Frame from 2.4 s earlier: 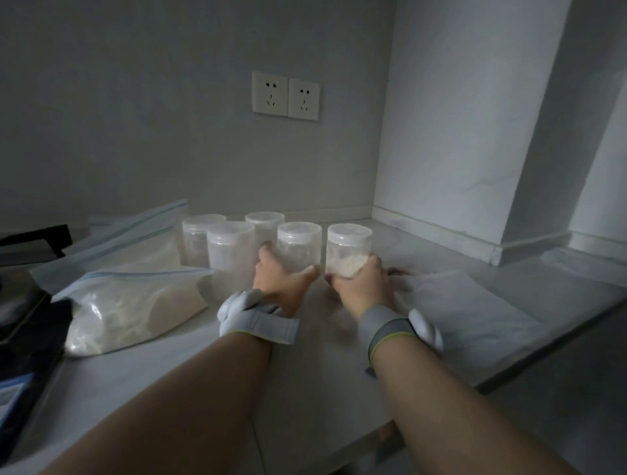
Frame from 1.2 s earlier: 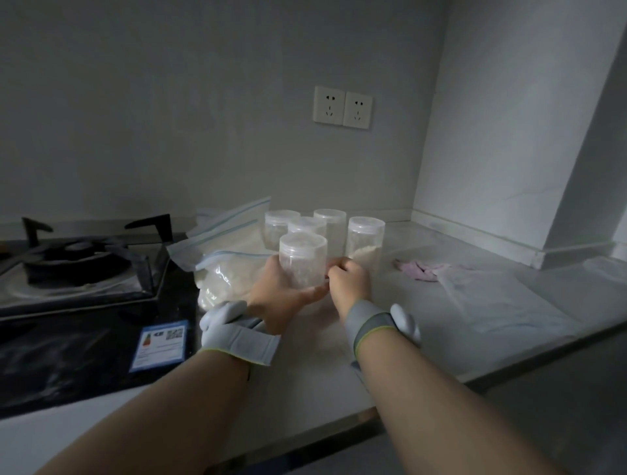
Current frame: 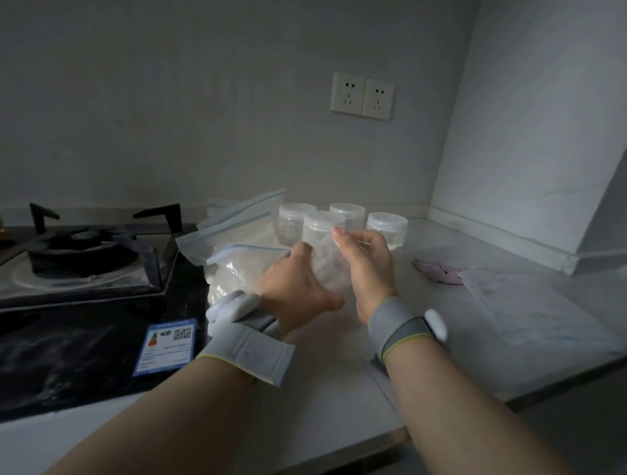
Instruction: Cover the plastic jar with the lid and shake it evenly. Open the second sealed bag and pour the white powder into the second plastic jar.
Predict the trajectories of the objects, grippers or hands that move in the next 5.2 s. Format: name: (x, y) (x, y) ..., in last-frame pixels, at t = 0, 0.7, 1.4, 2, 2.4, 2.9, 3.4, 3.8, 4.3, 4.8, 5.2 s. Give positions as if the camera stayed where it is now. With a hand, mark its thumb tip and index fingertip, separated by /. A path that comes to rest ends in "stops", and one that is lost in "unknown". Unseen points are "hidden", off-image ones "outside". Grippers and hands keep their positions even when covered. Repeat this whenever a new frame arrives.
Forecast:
clear plastic jar lid: (344, 245) (355, 255) (356, 249) (358, 244) (354, 240) (352, 242) (357, 238) (385, 230) (385, 283) stops
left hand: (343, 293)/(317, 253) (336, 302)/(316, 252) (341, 300)/(317, 265) (346, 296)/(320, 246) (346, 292)/(316, 248) (348, 293)/(319, 249) (348, 293)/(316, 248) (349, 291)/(315, 255) (347, 285)/(302, 248) (320, 290)/(293, 260) (288, 278)/(271, 236)
right hand: (329, 228)/(343, 234) (344, 229)/(352, 248) (341, 227)/(356, 238) (341, 232)/(354, 235) (349, 230)/(351, 232) (341, 226)/(350, 234) (346, 222)/(350, 228) (376, 218)/(367, 233) (393, 261)/(387, 271) (364, 275)/(371, 259) (316, 281)/(358, 240)

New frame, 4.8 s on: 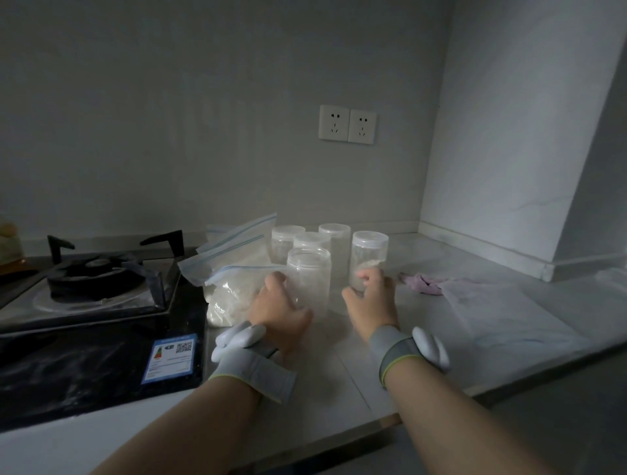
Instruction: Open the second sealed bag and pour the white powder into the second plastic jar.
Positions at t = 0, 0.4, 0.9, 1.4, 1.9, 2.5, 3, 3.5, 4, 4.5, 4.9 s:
clear plastic jar: (309, 284) (309, 286) (311, 285) (321, 263) stops
zip bag of white powder: (235, 295) (235, 295) (273, 280) (280, 303) (284, 313) (289, 312) (290, 316) stops
left hand: (307, 304)/(283, 278) (278, 294)/(262, 257) (276, 276)/(257, 266) (273, 262)/(274, 268) (273, 274)/(275, 258) (273, 269)/(280, 261) (293, 268)/(287, 282) (287, 275)/(287, 268) (293, 271)/(297, 271) (299, 270)/(288, 278) (299, 273)/(289, 282)
right hand: (347, 289)/(354, 274) (303, 296)/(341, 257) (281, 288)/(337, 246) (313, 255)/(346, 240) (285, 283)/(287, 290) (294, 279)/(287, 273) (289, 281)/(286, 276) (296, 272)/(293, 281) (297, 273)/(293, 279) (290, 279)/(285, 279) (291, 280)/(285, 280)

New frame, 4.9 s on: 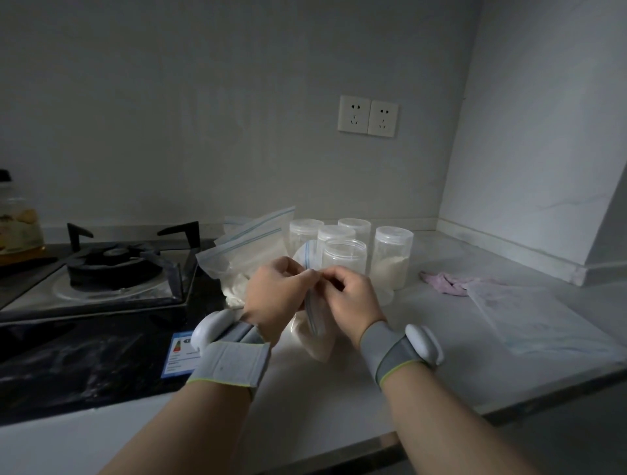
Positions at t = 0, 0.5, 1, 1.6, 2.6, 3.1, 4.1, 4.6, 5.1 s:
left hand: (321, 269)/(311, 278) (308, 268)/(310, 277) (309, 270)/(313, 278) (309, 271)/(309, 281) (308, 280)/(310, 288) (305, 280)/(311, 287) (305, 280)/(315, 288) (306, 276)/(314, 282) (312, 268)/(315, 279)
right hand: (312, 276)/(306, 275) (312, 276)/(309, 281) (314, 276)/(310, 279) (310, 276)/(305, 278) (314, 278)/(308, 280) (312, 280)/(310, 283) (313, 280)/(313, 285) (317, 278)/(314, 281) (319, 276)/(323, 288)

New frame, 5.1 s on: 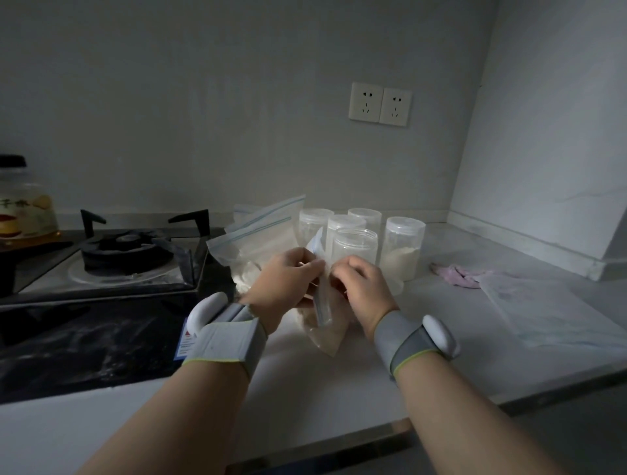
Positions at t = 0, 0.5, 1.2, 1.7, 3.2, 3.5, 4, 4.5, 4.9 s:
clear plastic jar: (355, 249) (355, 249) (355, 249) (355, 249) (355, 249) (353, 248) (339, 250) stops
zip bag of white powder: (324, 304) (324, 302) (307, 285) (310, 293) (288, 242) (281, 199) (296, 175) (316, 185) (323, 202)
left hand: (322, 256)/(325, 267) (313, 258)/(320, 270) (265, 234)/(275, 234) (285, 249)/(292, 250) (269, 234)/(286, 239) (248, 187)/(244, 199) (261, 158)/(266, 162) (283, 164)/(285, 164) (289, 168)/(293, 167)
right hand: (329, 265)/(333, 277) (336, 261)/(341, 278) (309, 264)/(340, 242) (314, 288)/(325, 288) (369, 239)/(389, 235) (335, 238)/(370, 223) (347, 185)/(353, 185) (321, 200)/(320, 204) (331, 224)/(332, 231)

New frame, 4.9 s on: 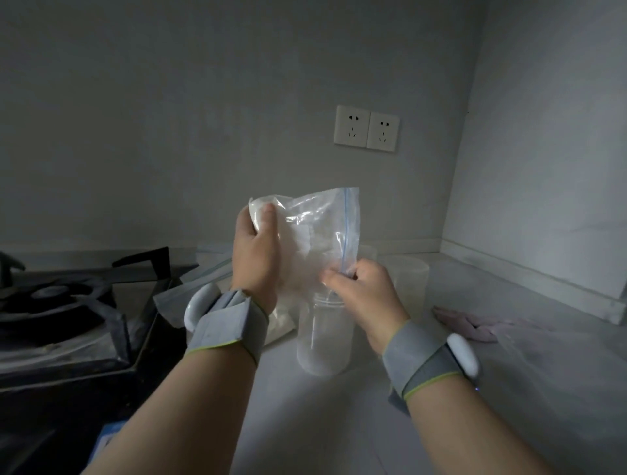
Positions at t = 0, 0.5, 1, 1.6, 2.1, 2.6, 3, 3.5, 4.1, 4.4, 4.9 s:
zip bag of white powder: (307, 243) (309, 260) (312, 252) (322, 255) (328, 251) (332, 240) (332, 243) (321, 237) (314, 225) stops
left hand: (264, 201)/(270, 199) (267, 213)/(286, 217) (278, 217)/(285, 222) (320, 253)/(323, 255) (305, 325)/(320, 298) (288, 284)/(312, 250) (310, 298)/(318, 277) (293, 284)/(303, 267) (278, 267)/(290, 249) (273, 265)/(287, 242) (267, 255)/(273, 238)
right hand: (318, 270)/(319, 279) (317, 266)/(317, 266) (323, 266)/(322, 271) (339, 253)/(345, 279) (344, 250)/(343, 270) (354, 238)/(349, 270) (333, 251)/(331, 266) (338, 258)/(339, 273) (349, 244)/(349, 263) (329, 260)/(335, 280) (333, 259)/(339, 281)

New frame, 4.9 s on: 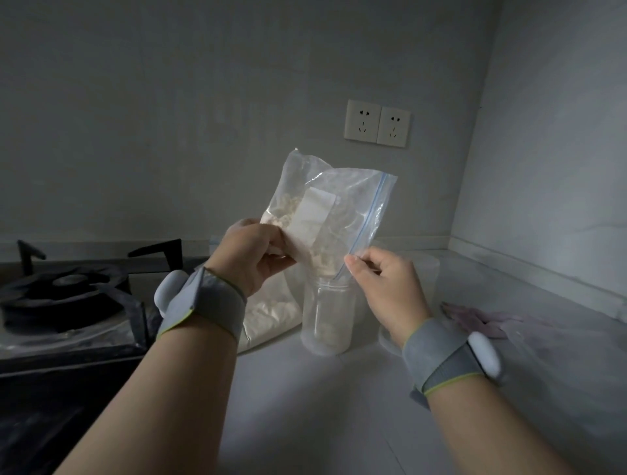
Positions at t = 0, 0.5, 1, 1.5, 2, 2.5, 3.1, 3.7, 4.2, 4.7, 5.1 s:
zip bag of white powder: (325, 214) (345, 233) (347, 230) (348, 211) (348, 209) (352, 205) (351, 203) (352, 201) (352, 202) (349, 204) (345, 207)
left hand: (279, 248)/(286, 231) (305, 268)/(314, 258) (302, 262)/(316, 246) (302, 234)/(306, 213) (300, 230)/(299, 216) (306, 223)/(304, 202) (303, 218)/(300, 198) (303, 212)/(300, 200) (300, 206)/(305, 203) (294, 203)/(309, 200) (291, 204)/(298, 200)
right hand: (345, 253)/(350, 274) (376, 259)/(391, 276) (360, 257)/(371, 271) (362, 242)/(364, 256) (360, 245)/(364, 257) (365, 240)/(368, 252) (354, 245)/(359, 253) (355, 243)/(360, 252) (352, 245)/(360, 254) (353, 248)/(358, 253) (348, 250)/(353, 256)

